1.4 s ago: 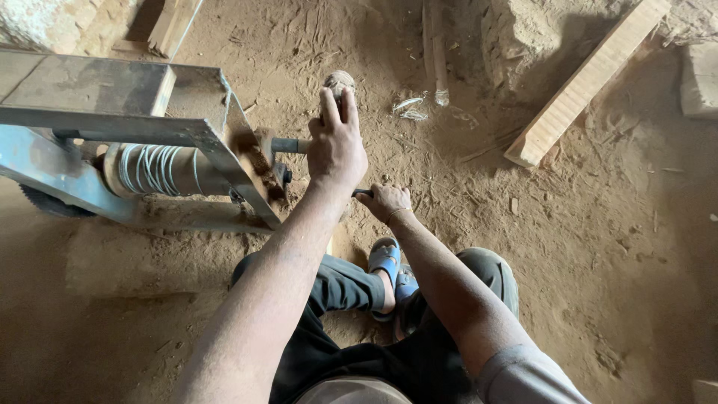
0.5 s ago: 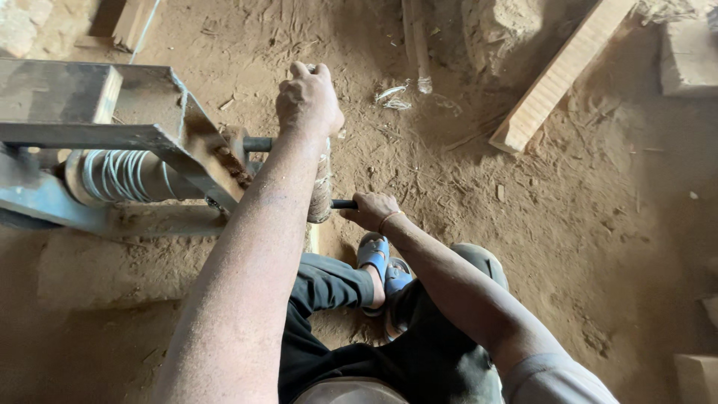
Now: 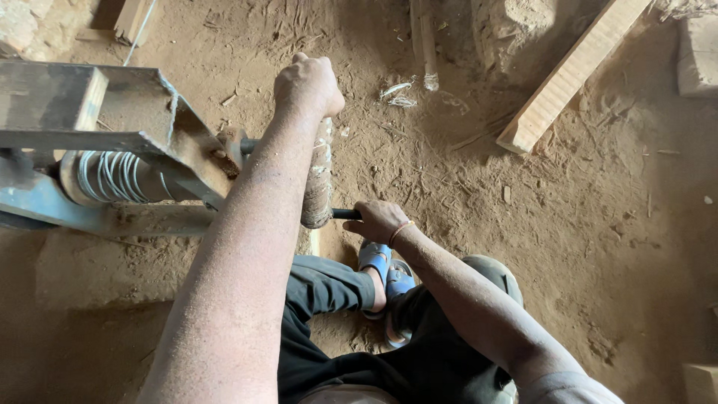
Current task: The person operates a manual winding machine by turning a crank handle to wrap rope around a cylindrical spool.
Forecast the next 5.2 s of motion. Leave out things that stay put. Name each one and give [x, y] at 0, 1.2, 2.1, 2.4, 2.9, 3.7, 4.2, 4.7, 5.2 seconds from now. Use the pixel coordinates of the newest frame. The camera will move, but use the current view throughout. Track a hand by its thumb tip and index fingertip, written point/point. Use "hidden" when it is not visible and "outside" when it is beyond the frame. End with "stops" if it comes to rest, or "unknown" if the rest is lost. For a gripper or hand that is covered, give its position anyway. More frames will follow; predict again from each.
left hand: [318, 105]/[309, 83] [327, 94]/[321, 86] [321, 127]/[316, 69] [317, 125]/[310, 60] [323, 108]/[314, 66] [326, 91]/[316, 71] [322, 92]/[314, 78] [323, 89]/[313, 76] [330, 92]/[322, 90]
right hand: [344, 227]/[360, 219] [350, 231]/[361, 224] [346, 230]/[357, 223] [348, 228]/[360, 220] [350, 229]/[356, 219] [356, 204]/[357, 194] [372, 209]/[377, 201] [375, 202]/[381, 196] [381, 182]/[388, 183]

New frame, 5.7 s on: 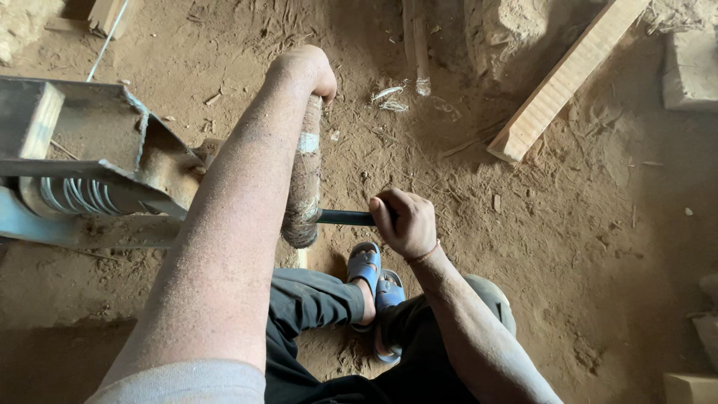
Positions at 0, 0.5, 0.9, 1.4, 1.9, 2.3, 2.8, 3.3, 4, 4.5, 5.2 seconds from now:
rope-wrapped crank wheel with black handle: [306, 160] [301, 173] [300, 168] [303, 164] [304, 162] [307, 165] [293, 169] [295, 173] [295, 167] [302, 165] [309, 163]
left hand: [317, 102]/[307, 93] [320, 150]/[288, 71] [315, 135]/[297, 68] [323, 119]/[306, 72] [323, 114]/[310, 90] [323, 108]/[313, 91] [318, 76]/[287, 43] [184, 122]/[145, 114] [177, 122]/[148, 116] [180, 121]/[148, 121] [188, 122]/[156, 123]
right hand: [375, 200]/[377, 203] [372, 196]/[379, 207] [382, 176]/[383, 192] [394, 146]/[394, 162] [396, 132]/[400, 143] [335, 144]/[353, 154] [330, 125]/[350, 145] [331, 115]/[350, 131] [333, 88]/[354, 112] [332, 72]/[354, 90] [340, 59]/[360, 79]

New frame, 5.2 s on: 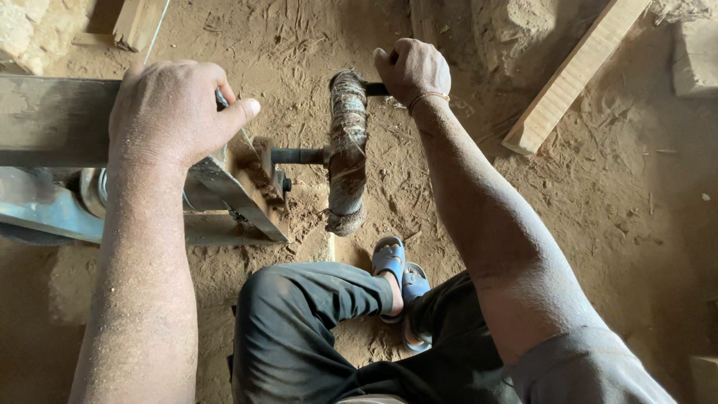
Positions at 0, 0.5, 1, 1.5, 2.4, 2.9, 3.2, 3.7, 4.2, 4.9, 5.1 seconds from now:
left hand: [255, 109]/[225, 111] [259, 106]/[227, 107] [257, 110]/[228, 109] [254, 113]/[225, 111] [259, 106]/[231, 107] [256, 96]/[231, 105] [249, 92]/[228, 103] [241, 92]/[222, 103] [237, 91]/[223, 108] [241, 103]/[230, 108] [240, 103]/[229, 107]
right hand: [379, 51]/[396, 70] [376, 51]/[392, 63] [384, 40]/[399, 58] [369, 88]/[394, 80] [365, 97]/[387, 101] [365, 104]/[383, 105] [364, 105]/[384, 110] [366, 121]/[381, 124] [360, 143]/[377, 147] [358, 160]/[374, 161] [358, 170]/[374, 171]

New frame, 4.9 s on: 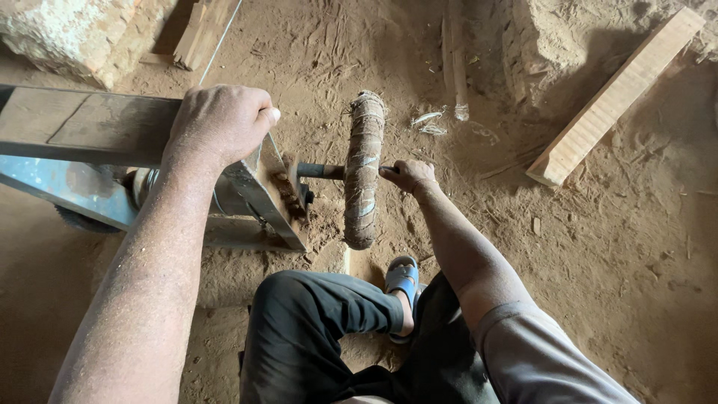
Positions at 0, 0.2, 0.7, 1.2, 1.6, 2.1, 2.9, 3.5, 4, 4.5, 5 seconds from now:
rope-wrapped crank wheel with black handle: [363, 169] [363, 170] [364, 173] [361, 173] [360, 172] [359, 170] [357, 169] [350, 169] [349, 168] [351, 171] [354, 173]
left hand: [274, 113]/[265, 118] [273, 114]/[265, 117] [267, 116]/[261, 122] [262, 116]/[257, 128] [263, 116]/[256, 120] [259, 127]/[255, 130] [256, 124]/[251, 126] [257, 124]/[249, 121] stops
right hand: [379, 173]/[395, 175] [378, 182]/[394, 185] [379, 197]/[392, 195] [377, 209]/[389, 208] [372, 220]/[389, 220] [371, 230]/[389, 230] [380, 245]/[391, 237] [382, 250]/[390, 244] [383, 250]/[390, 243] [388, 252]/[392, 241] [392, 251]/[392, 237]

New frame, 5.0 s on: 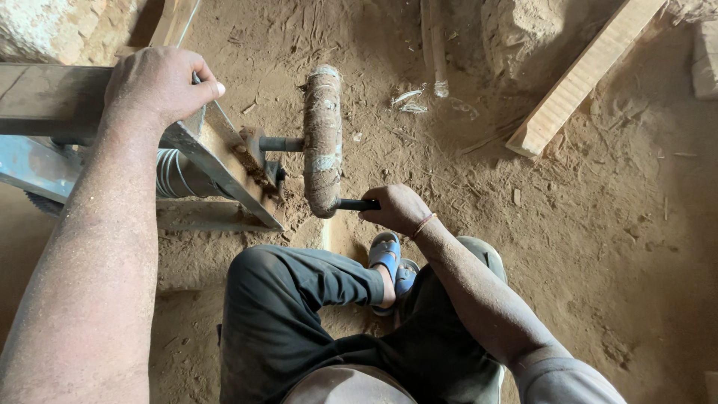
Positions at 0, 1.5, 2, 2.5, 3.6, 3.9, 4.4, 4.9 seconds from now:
rope-wrapped crank wheel with black handle: [323, 141] [334, 152] [333, 146] [336, 143] [330, 128] [329, 137] stops
left hand: [221, 92]/[209, 88] [334, 125]/[333, 71] [338, 110]/[329, 66] [343, 95]/[333, 69] [314, 74]/[315, 74] [340, 273]/[339, 278] [380, 385]/[384, 379] [374, 386]/[384, 383]
right hand: [364, 217]/[365, 205] [376, 169]/[378, 157] [398, 150]/[401, 143] [367, 131]/[374, 121] [384, 86]/[391, 98] [390, 77]/[399, 100] [387, 65]/[400, 89] [383, 48]/[400, 72]

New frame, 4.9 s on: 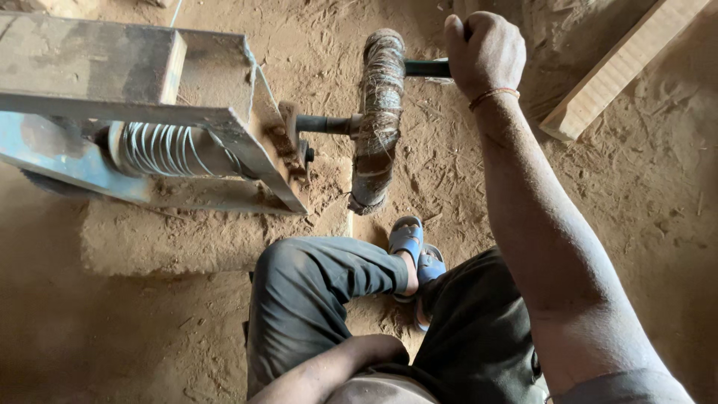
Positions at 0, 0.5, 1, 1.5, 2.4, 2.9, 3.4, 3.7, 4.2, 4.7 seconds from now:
left hand: [395, 375]/[403, 371] [398, 359]/[400, 350] [384, 373]/[387, 365] [399, 355]/[401, 344] [382, 215]/[362, 182] [390, 210]/[367, 188] [385, 193]/[375, 182] [381, 190]/[373, 184] [385, 171]/[377, 160] [388, 152]/[376, 158]
right hand: [453, 18]/[467, 49] [446, 19]/[459, 44] [442, 19]/[454, 40] [442, 18]/[453, 36] [430, 18]/[441, 38] [428, 21]/[439, 39] [429, 12]/[436, 33] [409, 65]/[424, 59] [404, 67]/[416, 67] [402, 73]/[413, 76]

